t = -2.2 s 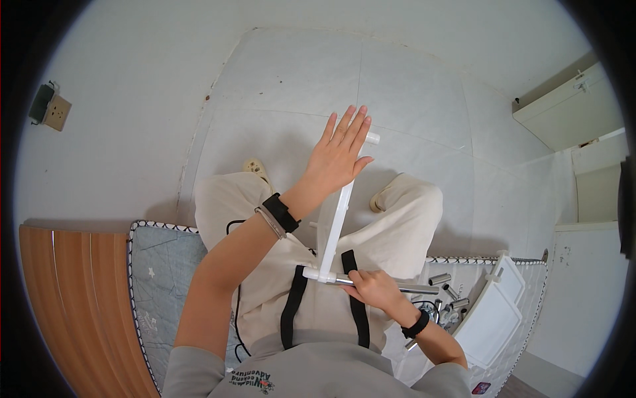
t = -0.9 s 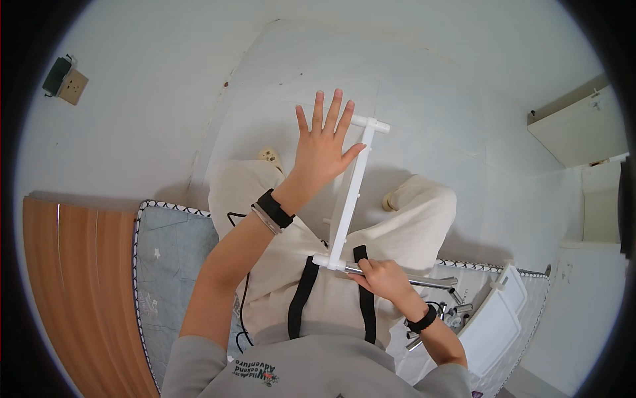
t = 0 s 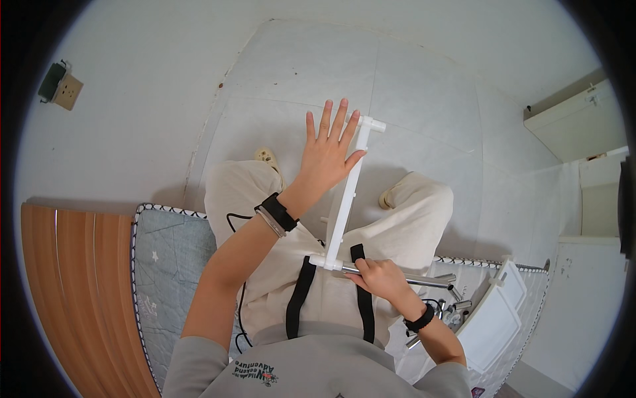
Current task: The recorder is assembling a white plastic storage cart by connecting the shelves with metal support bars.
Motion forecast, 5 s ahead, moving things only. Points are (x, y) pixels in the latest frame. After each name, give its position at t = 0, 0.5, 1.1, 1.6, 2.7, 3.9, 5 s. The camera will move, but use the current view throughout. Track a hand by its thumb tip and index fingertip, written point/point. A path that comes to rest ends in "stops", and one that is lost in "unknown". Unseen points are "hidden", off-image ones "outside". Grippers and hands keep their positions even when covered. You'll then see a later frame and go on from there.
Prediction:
white plastic shelf: (344, 194) (344, 194) (344, 194) (344, 193) (335, 184) (313, 194) (315, 168)
long metal support bar: (397, 278) (398, 278) (397, 278) (396, 278) (408, 253) (396, 234) (380, 213)

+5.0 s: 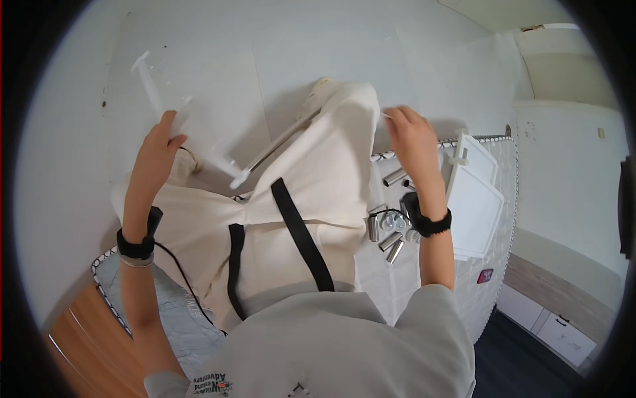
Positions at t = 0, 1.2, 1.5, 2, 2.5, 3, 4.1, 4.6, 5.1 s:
white plastic shelf: (189, 134) (204, 145) (208, 139) (210, 140) (209, 137) (215, 137) (210, 131) (199, 132) (169, 134)
long metal support bar: (281, 141) hidden hidden hidden hidden hidden hidden hidden (245, 162)
long metal support bar: (464, 154) (464, 154) (464, 154) (464, 154) (464, 154) (463, 168) (479, 146) (448, 119) (394, 130)
left hand: (180, 135)/(174, 116) (195, 158)/(190, 138) (201, 164)/(198, 143) (200, 163)/(198, 142) (201, 166)/(198, 146) (212, 172)/(210, 152) (217, 195)/(217, 173) (214, 188)/(211, 170) (191, 187)/(187, 169)
right hand: (388, 123)/(384, 116) (492, 206)/(497, 204) (440, 218)/(452, 210) (461, 245)/(470, 237) (443, 210)/(444, 206) (460, 190)/(461, 185) (472, 150)/(477, 157) (448, 111)/(463, 109) (396, 127)/(413, 112)

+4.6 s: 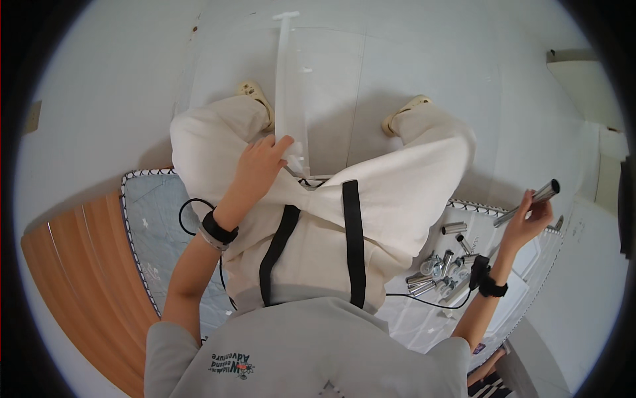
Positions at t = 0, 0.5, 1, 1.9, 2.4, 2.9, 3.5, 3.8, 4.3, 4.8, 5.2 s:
white plastic shelf: (291, 99) (259, 88) (274, 90) (291, 93) (309, 91) (304, 92) (302, 88) (306, 88) (307, 100) (315, 98) (305, 105)
long metal support bar: (527, 203) (488, 194) (414, 172) (399, 179) (399, 193) (402, 192) (399, 186) (398, 189) (397, 200) (394, 205) (397, 206)
left hand: (284, 161)/(289, 142) (262, 150)/(266, 132) (269, 167)/(277, 150) (297, 179)/(304, 161) (304, 182)/(309, 164) (309, 194)/(309, 171) (310, 186)/(306, 133) (310, 187)/(307, 132) (312, 198)/(293, 137) (312, 196)/(288, 178) (308, 207)/(288, 193)
right hand: (529, 193)/(541, 197) (483, 189)/(504, 183) (401, 173)/(405, 146) (373, 179)/(352, 156) (358, 187)/(354, 162) (353, 190)/(349, 166) (344, 187)/(349, 166) (343, 188)/(352, 169) (343, 199)/(355, 182) (339, 201)/(354, 188) (338, 207)/(352, 191)

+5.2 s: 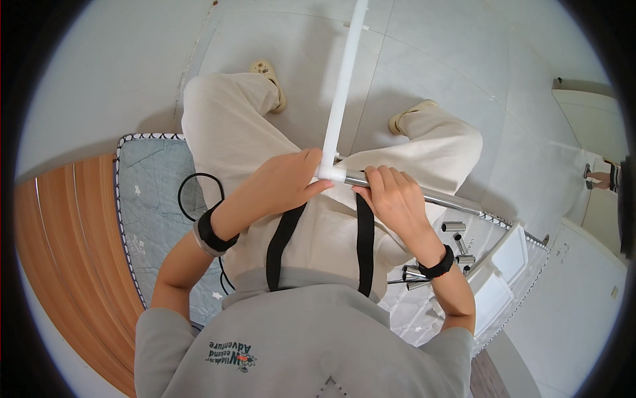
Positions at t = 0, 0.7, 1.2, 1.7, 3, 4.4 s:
white plastic shelf: (343, 85) (340, 90) (333, 88) (344, 92) (361, 67) (321, 67)
long metal support bar: (417, 195) (411, 203) (412, 198) (416, 201) (398, 223) (393, 224)
left hand: (330, 186)/(310, 169) (326, 195)/(309, 178) (324, 195)/(308, 178) (332, 198)/(319, 182) (325, 60)/(317, 40) outside
right hand: (357, 190)/(373, 176) (350, 195)/(373, 191) (358, 192)/(369, 183) (370, 187)/(373, 189) (346, 200)/(351, 201) (340, 216)/(340, 213)

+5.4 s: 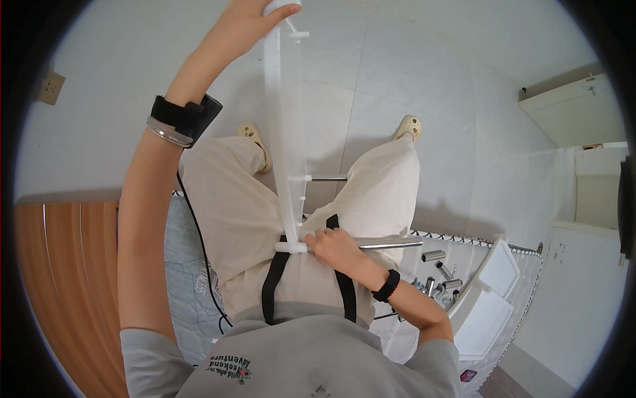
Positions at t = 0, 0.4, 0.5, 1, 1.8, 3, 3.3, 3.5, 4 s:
white plastic shelf: (286, 124) (278, 127) (273, 129) (267, 124) (267, 93) hidden (250, 112) (264, 119) (308, 135)
long metal support bar: (331, 178) (328, 179) (326, 179) (335, 161) (350, 114) hidden (309, 116) (315, 122) (361, 163)
long metal support bar: (366, 245) (365, 241) (365, 238) (362, 222) (358, 194) hidden (329, 165) (332, 174) hidden
white plastic shelf: (481, 322) (481, 322) (481, 322) (481, 322) (481, 322) (480, 318) (480, 317) (479, 322) (499, 325)
left hand: (296, 7)/(279, 13) (281, 9)/(265, 11) (273, 11)/(255, 9) (256, 13)/(243, 18) (245, 8)/outside unknown
right hand: (317, 248)/(315, 242) (348, 252)/(346, 239) (368, 249)/(369, 234) (410, 223)/(413, 212) (404, 199)/(409, 192) (449, 303)/(449, 304) (465, 309)/(473, 309) (463, 319)/(474, 317) (489, 348)/(497, 347)

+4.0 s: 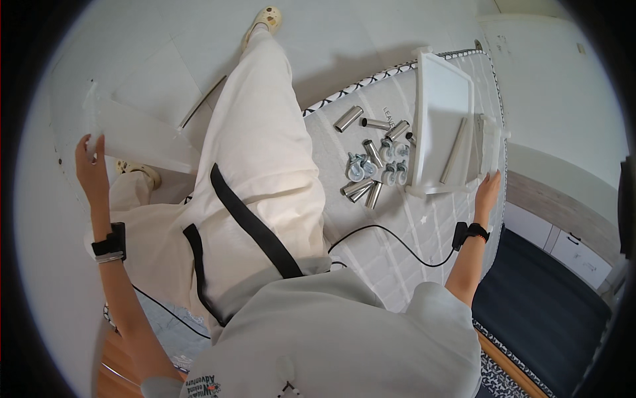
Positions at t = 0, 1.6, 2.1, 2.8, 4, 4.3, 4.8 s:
white plastic shelf: (137, 134) (141, 134) (148, 132) (119, 149) (133, 138) (140, 134) (126, 151)
long metal support bar: (203, 100) (203, 99) (207, 96) (178, 105) (152, 107) (155, 105) (152, 128)
long metal support bar: hidden hidden hidden hidden (192, 153) (189, 165) (186, 185)
long metal support bar: (453, 150) (453, 150) (456, 153) (456, 126) (232, 109) (233, 118) (239, 102)
white plastic shelf: (484, 151) (452, 229) (443, 225) (443, 225) hidden hidden hidden
left hand: (100, 138)/(90, 134) (107, 139)/(99, 130) (112, 138)/(103, 129) (126, 146)/(113, 134) (168, 188)/(162, 170) (182, 187)/(178, 171) (168, 187)/(165, 175)
right hand: (488, 176)/(496, 171) (426, 226)/(423, 225) (466, 161)/(471, 164) (449, 129)/(458, 132) (216, 125)/(201, 114) (217, 135)/(202, 127) (226, 120)/(205, 107)

